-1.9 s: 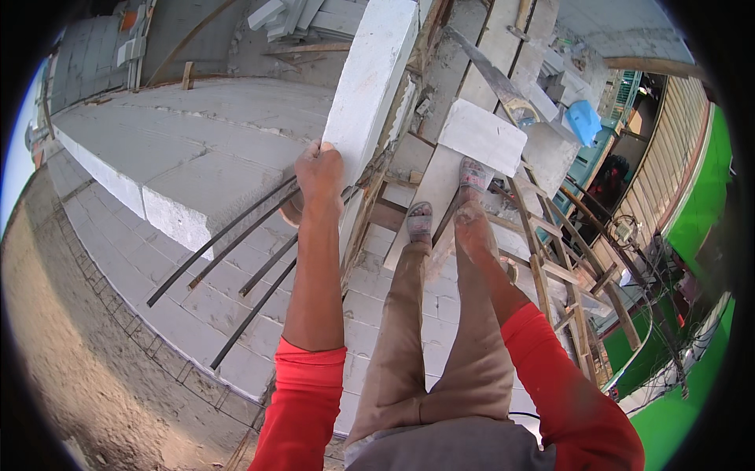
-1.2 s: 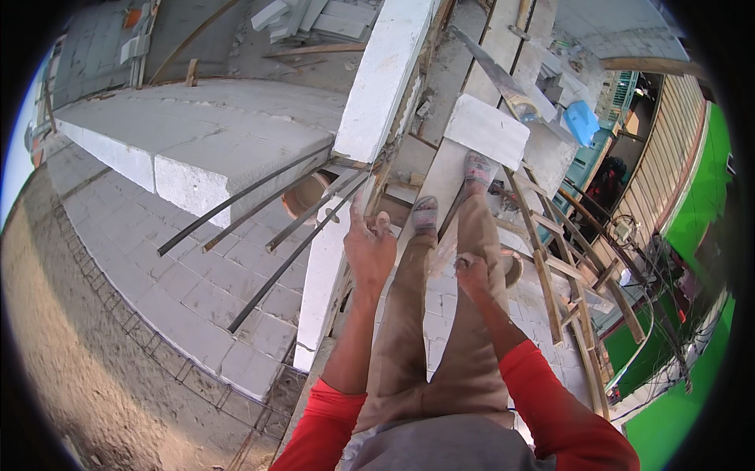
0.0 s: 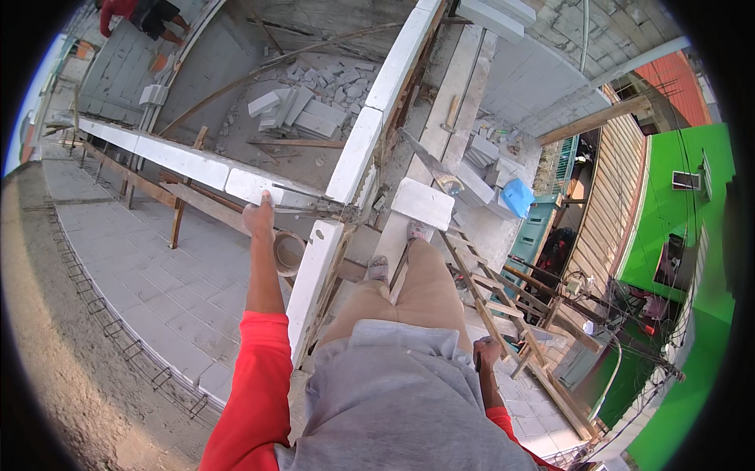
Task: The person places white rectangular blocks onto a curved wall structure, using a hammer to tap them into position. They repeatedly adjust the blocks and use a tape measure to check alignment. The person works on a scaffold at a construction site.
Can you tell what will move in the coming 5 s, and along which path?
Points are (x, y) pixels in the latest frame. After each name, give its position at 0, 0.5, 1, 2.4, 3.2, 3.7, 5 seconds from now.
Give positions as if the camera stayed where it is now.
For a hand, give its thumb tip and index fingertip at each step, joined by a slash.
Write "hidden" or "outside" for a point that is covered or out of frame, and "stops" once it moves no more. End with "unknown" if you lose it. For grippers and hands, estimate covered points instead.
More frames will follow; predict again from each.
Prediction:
left hand: (267, 191)/(262, 205) (279, 186)/(270, 199) (261, 169)/(251, 188) (250, 170)/(237, 195) (254, 206)/(230, 201) (267, 201)/(240, 183) (268, 197)/(240, 180)
right hand: (478, 344)/(481, 341) (492, 323)/(494, 323) (503, 327)/(504, 325) (410, 203)/(412, 197) (455, 245)/(462, 247) (447, 164)/(452, 158) (451, 141)/(450, 131)

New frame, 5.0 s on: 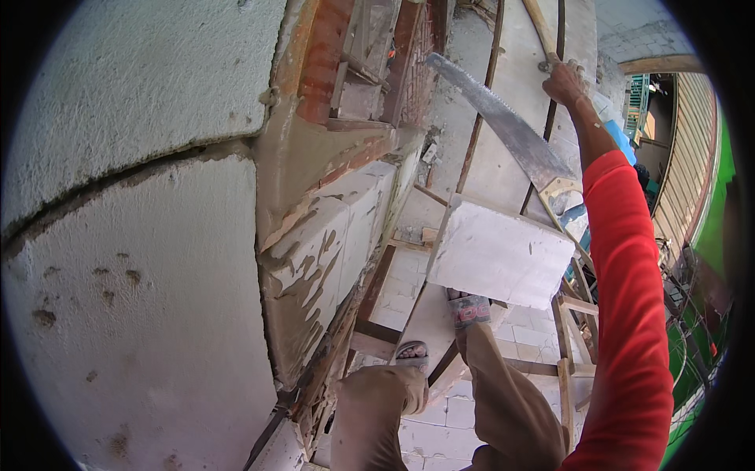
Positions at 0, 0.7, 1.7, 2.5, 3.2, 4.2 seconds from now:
hammer with wooden handle: (544, 35) (619, 197) hidden hidden (340, 438) outside
right hand: (555, 82)/(549, 58) (582, 179)/(581, 171) outside outside (351, 285)/(362, 282) (342, 384)/(357, 372)

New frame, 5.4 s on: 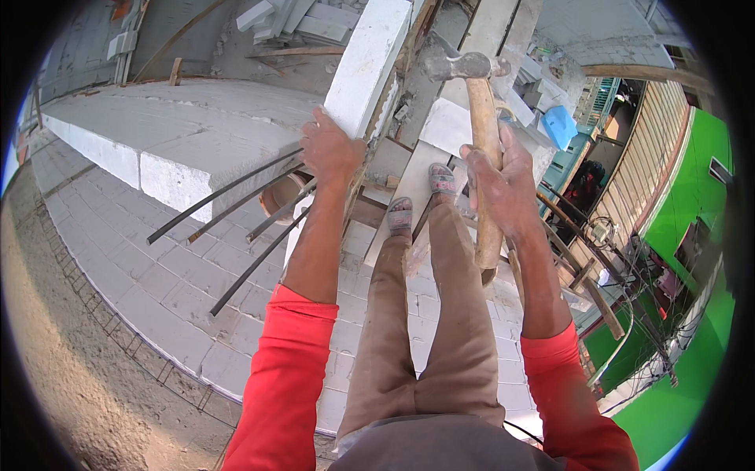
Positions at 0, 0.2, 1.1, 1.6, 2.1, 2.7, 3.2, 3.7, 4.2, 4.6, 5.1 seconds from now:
hammer with wooden handle: (485, 147) (386, 15) (315, 74) (321, 45) (360, 13) (343, 16) (335, 25) (323, 49) (322, 52) (284, 63) (451, 90)
left hand: (353, 143)/(313, 112) (355, 142)/(311, 113) (383, 158)/(396, 147) (363, 147)/(365, 138) (339, 146)/(346, 124) (342, 169)/(338, 139) (326, 164)/(338, 141) (358, 145)/(357, 131) (353, 143)/(351, 129) (361, 146)/(363, 133) (375, 180)/(380, 167)
right hand: (468, 151)/(472, 137) (376, 29)/(384, 11) (315, 87)/(311, 80) (312, 92)/(311, 85) (330, 73)/(324, 71) (330, 76)/(325, 72) (329, 85)/(324, 78) (316, 96)/(317, 87) (315, 96)/(316, 89) (298, 66)/(299, 54) (448, 116)/(461, 106)

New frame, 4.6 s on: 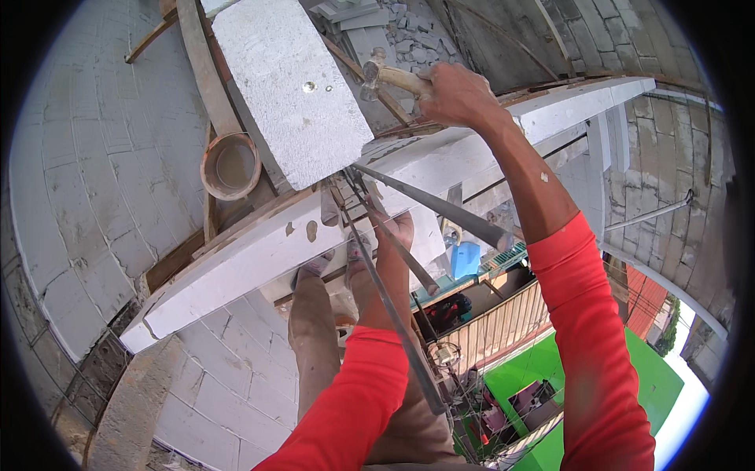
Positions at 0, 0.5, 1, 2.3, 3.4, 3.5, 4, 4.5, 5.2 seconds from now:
hammer with wooden handle: (419, 86) (512, 236) (485, 203) (418, 331) (534, 105) (531, 98) (496, 89) (496, 98) (499, 95)
left hand: (366, 193)/(373, 182) (416, 255)/(419, 245) (390, 160)/(391, 144) (418, 148)/(409, 133) (429, 152)/(418, 139) (433, 153)/(422, 139) (432, 162)/(427, 148) (432, 166)/(430, 152) (430, 160)/(426, 146)
right hand: (430, 103)/(433, 93) (500, 251)/(508, 249) (483, 228)/(495, 205) (410, 344)/(422, 333) (539, 128)/(539, 116) (531, 108)/(530, 100) (506, 96)/(509, 89) (501, 100)/(500, 92) (497, 99)/(493, 91)

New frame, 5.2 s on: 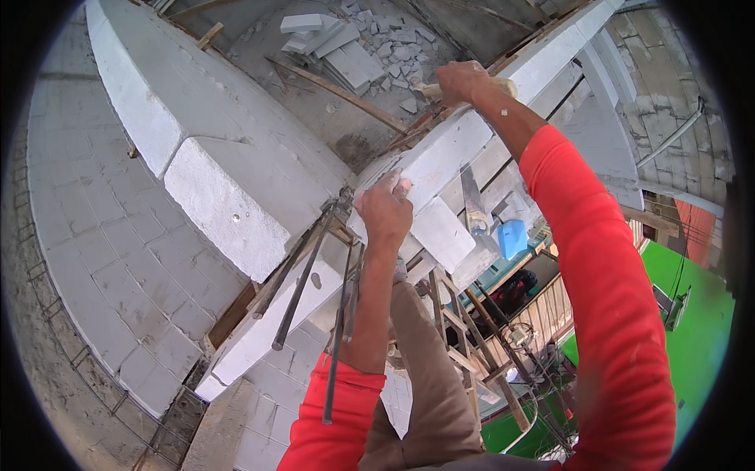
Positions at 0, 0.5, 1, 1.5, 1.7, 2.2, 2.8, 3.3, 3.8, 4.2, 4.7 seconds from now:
hammer with wooden handle: (454, 89) (454, 87) (401, 122) (380, 141) (380, 139) (442, 156) (472, 205) (479, 195) (464, 252) (385, 315) (381, 348)
left hand: (403, 185)/(398, 171) (404, 185)/(395, 174) (399, 181)/(374, 181) (391, 185)/(371, 182) (391, 183)/(370, 182) (400, 183)/(374, 181) (397, 182)/(373, 180) (399, 183)/(372, 179) (399, 180)/(366, 181) stops
right hand: (453, 95)/(448, 87) (453, 93)/(446, 83) (393, 138)/(384, 129) (372, 156)/(364, 151) (369, 154)/(362, 148) (452, 190)/(457, 167) (479, 236)/(488, 204) (481, 222)/(491, 190) (465, 275)/(484, 249) (382, 330)/(392, 303) (380, 360)/(388, 335)

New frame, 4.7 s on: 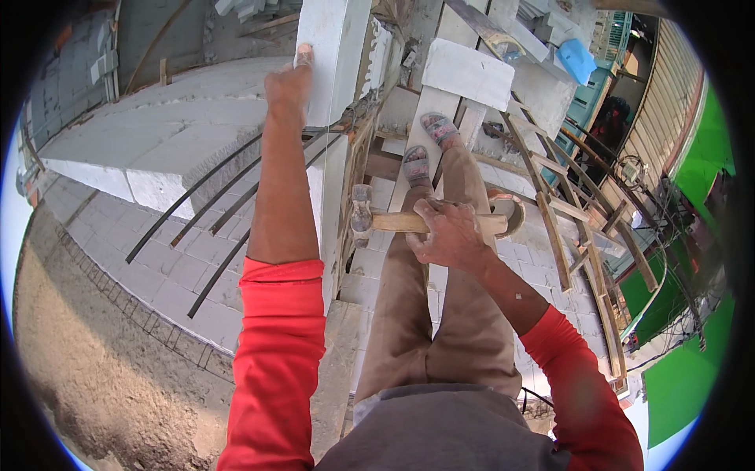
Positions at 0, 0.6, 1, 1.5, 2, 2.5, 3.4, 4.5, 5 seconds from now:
hammer with wooden handle: (413, 223) (318, 312) (302, 173) (304, 168) (307, 193) (391, 272) (505, 256) (510, 272) (546, 237)
left hand: (310, 46)/(300, 73) (310, 44)/(299, 47) (309, 45)/(297, 49) (313, 42)/(303, 49) (313, 41)/(308, 49) (313, 32)/(299, 38) (317, 29)/(296, 29) (378, 271)/(368, 254) (358, 309)/(361, 316)
right hand: (415, 237)/(418, 205) (285, 257)/(290, 266) (273, 192)/(278, 205) (288, 193)/(280, 209) (284, 200)/(283, 218) (393, 288)/(383, 269) (505, 273)/(506, 273) (504, 286)/(506, 286) (540, 258)/(549, 258)

